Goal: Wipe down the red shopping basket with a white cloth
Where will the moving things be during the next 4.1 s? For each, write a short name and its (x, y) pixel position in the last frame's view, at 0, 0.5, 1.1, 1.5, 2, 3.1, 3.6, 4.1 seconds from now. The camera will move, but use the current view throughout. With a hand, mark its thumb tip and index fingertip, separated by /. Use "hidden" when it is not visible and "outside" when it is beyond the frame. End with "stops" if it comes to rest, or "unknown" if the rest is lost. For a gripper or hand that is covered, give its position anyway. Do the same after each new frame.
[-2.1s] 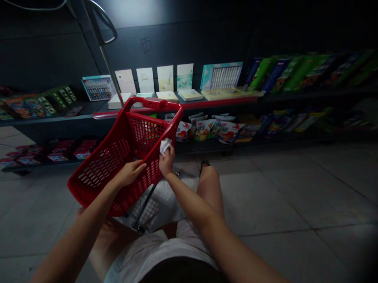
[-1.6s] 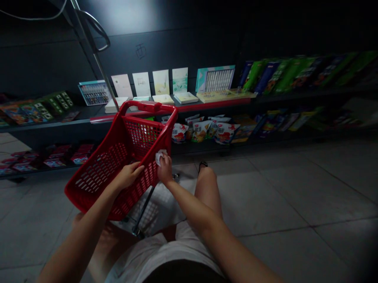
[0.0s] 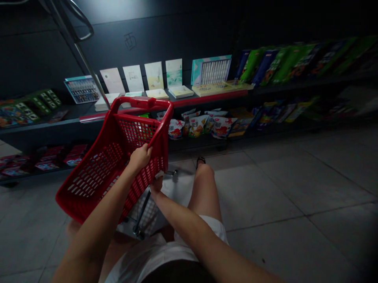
red wheeled shopping basket: (117, 159) (112, 162) (110, 165) (111, 168) (109, 167) (102, 170) (99, 172) (103, 169)
white cloth: hidden (175, 137) (173, 125) (168, 143) (176, 133) (157, 117) (169, 144) (158, 106)
left hand: (151, 148)/(149, 151) (145, 153)/(143, 158) (142, 162)/(138, 168) (141, 169)/(137, 175) (134, 174)/(129, 179) (163, 182)/(153, 179) (158, 192)/(150, 189) (156, 207)/(151, 196)

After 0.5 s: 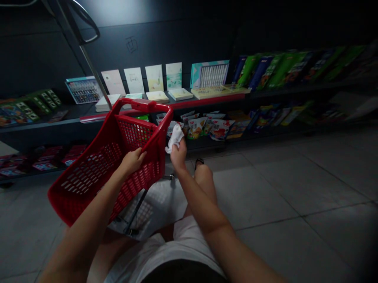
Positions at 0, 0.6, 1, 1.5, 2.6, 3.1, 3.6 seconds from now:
red wheeled shopping basket: (113, 161) (112, 164) (112, 166) (110, 166) (106, 167) (103, 169) (107, 167)
white cloth: (175, 138) (174, 126) (168, 143) (177, 133) (158, 118) (170, 143) (159, 108)
left hand: (146, 153)/(144, 158) (143, 162)/(139, 168) (142, 168)/(138, 174) (135, 173)/(130, 178) (164, 179)/(154, 178) (160, 189)/(151, 186) (158, 203)/(152, 193)
right hand: (172, 145)/(173, 135) (178, 135)/(173, 123) (175, 146)/(168, 149) (187, 140)/(176, 143) (167, 120)/(161, 123) (185, 140)/(175, 148) (165, 110)/(158, 109)

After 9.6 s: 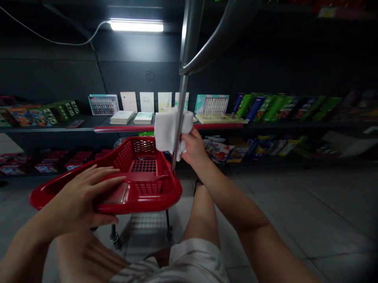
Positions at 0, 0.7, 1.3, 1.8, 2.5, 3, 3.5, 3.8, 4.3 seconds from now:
red wheeled shopping basket: (131, 175) (135, 178) (142, 168) (141, 174) (156, 170) (151, 171) (138, 172) (133, 171) (130, 168)
white cloth: (171, 131) (183, 181) (119, 206) (190, 208) (209, 191) (180, 187) (155, 201) (147, 178) (148, 174)
left hand: (110, 213)/(122, 178) (101, 213)/(117, 182) (116, 203)/(126, 178) (117, 211)/(126, 176) (197, 214)/(175, 204) (171, 220)/(155, 208) (128, 210)/(126, 200) (114, 212)/(116, 196) (111, 214)/(116, 195)
right hand: (177, 134)/(176, 131) (183, 194)/(179, 179) (116, 228)/(111, 226) (189, 230)/(183, 236) (205, 203)/(209, 186) (178, 197)/(177, 182) (157, 210)/(153, 197) (151, 188)/(143, 179) (151, 182)/(145, 172)

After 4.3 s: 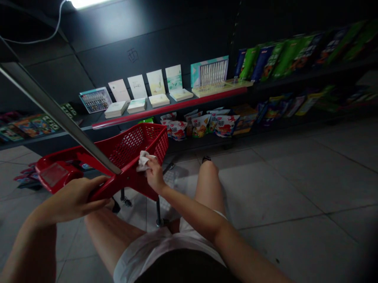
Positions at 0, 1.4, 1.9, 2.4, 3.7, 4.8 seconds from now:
red wheeled shopping basket: (121, 157) (120, 160) (121, 162) (118, 160) hidden (116, 164)
white cloth: (145, 160) hidden (157, 198) (132, 169) (145, 160) (154, 159)

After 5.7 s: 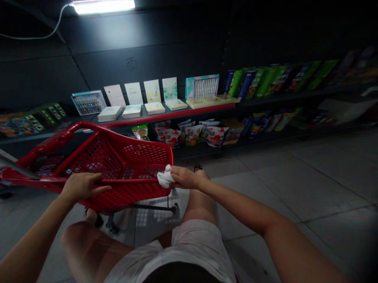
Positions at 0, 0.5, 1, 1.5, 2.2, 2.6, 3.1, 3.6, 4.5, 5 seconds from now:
red wheeled shopping basket: (103, 171) (103, 168) (102, 172) (103, 177) (111, 178) (112, 179) (123, 182) (131, 181) (142, 176) (145, 179)
white cloth: (165, 178) (161, 186) (163, 159) (161, 157) (156, 158) (134, 150) (158, 162) (153, 153) (163, 137) (161, 112)
left hand: (109, 186)/(97, 184) (162, 199)/(153, 191) (162, 193)/(152, 193) (161, 204)/(151, 203) (166, 223)/(156, 219) (168, 228)/(157, 222) (162, 249)/(149, 237) (158, 259)/(158, 229) (149, 236)/(137, 235) (143, 244)/(135, 243)
right hand: (169, 185)/(169, 181) (167, 190)/(167, 187) (168, 164)/(164, 161) (167, 160)/(162, 157) (162, 160)/(156, 158) (137, 156)/(137, 151) (165, 166)/(163, 165) (157, 157)/(155, 157) (164, 143)/(161, 141) (161, 114)/(161, 113)

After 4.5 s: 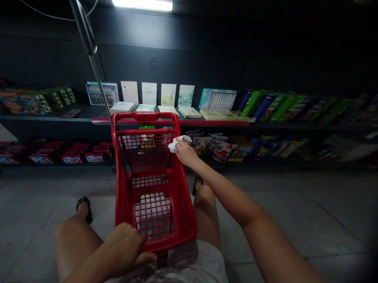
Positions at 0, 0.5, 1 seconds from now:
white cloth: (177, 144) (177, 117) (138, 109)
left hand: (154, 256)/(138, 249) (143, 262)/(134, 259) (116, 193)/(117, 203)
right hand: (177, 150)/(175, 148) (178, 119)/(177, 118) (140, 111)/(139, 112)

